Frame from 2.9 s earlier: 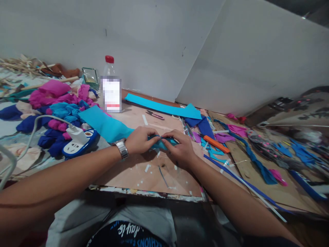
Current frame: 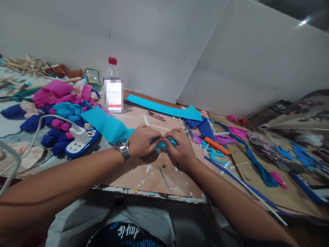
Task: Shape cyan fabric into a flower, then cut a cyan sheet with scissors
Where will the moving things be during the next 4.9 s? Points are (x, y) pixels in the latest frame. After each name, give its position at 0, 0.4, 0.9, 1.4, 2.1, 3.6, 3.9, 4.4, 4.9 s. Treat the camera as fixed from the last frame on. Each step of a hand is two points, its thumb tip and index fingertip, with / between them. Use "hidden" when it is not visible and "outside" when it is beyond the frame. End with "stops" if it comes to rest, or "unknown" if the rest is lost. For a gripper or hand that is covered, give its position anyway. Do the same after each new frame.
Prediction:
left hand: (163, 140)/(161, 141) (164, 140)/(162, 140) (163, 141)/(161, 141) (162, 140)/(161, 141) (162, 142)/(161, 142) (162, 140)/(160, 141) (161, 140)/(160, 141) (157, 140)/(160, 141) (155, 140)/(158, 143)

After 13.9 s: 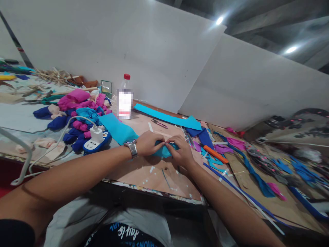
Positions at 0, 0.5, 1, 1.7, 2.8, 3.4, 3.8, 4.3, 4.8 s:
left hand: (166, 144)/(164, 145) (166, 145)/(164, 145) (165, 144)/(163, 144) (165, 146)/(164, 146) (164, 146)/(162, 147) (159, 139)/(161, 139) (158, 140)/(161, 140) (156, 137)/(159, 136) (158, 138)/(160, 137)

